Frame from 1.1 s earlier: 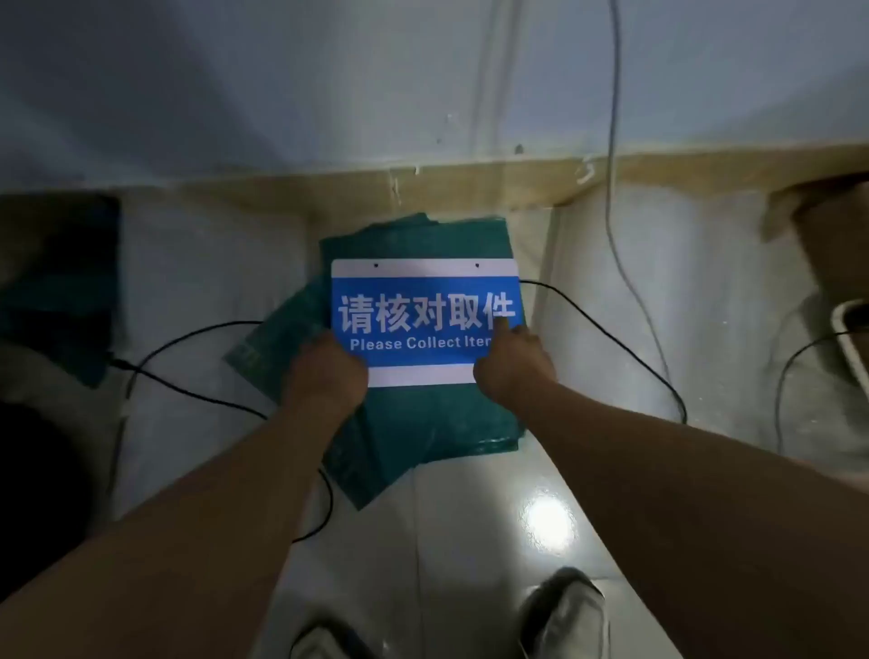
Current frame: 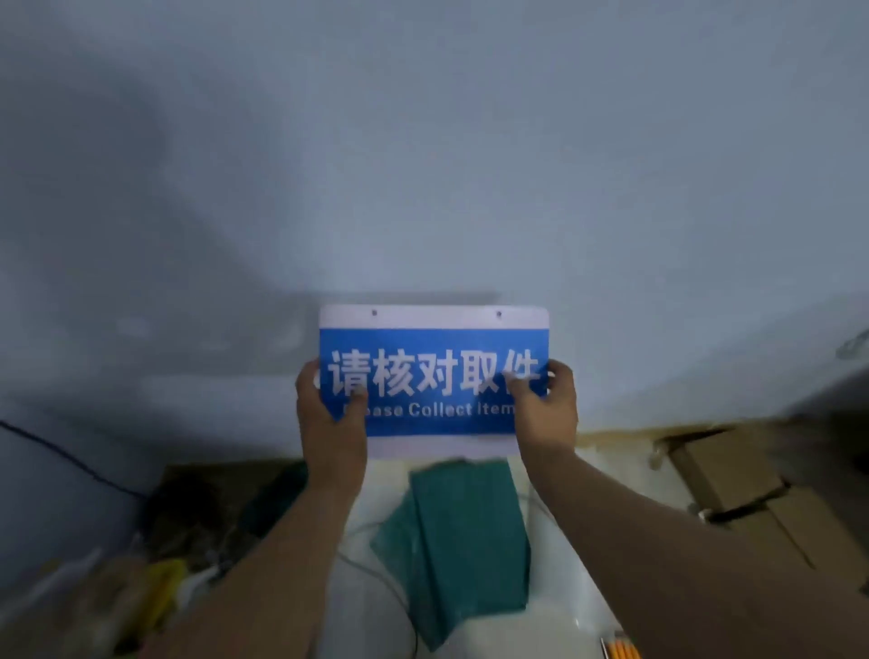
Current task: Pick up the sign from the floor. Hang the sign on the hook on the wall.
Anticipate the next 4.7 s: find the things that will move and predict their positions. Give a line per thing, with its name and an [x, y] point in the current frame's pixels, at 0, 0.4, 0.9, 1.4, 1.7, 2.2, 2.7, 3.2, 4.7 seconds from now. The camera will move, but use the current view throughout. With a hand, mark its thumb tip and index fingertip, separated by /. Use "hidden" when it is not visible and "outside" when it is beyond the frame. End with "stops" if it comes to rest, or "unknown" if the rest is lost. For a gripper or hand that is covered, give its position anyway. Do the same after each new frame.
right hand: [508, 374]/[532, 362] outside unknown

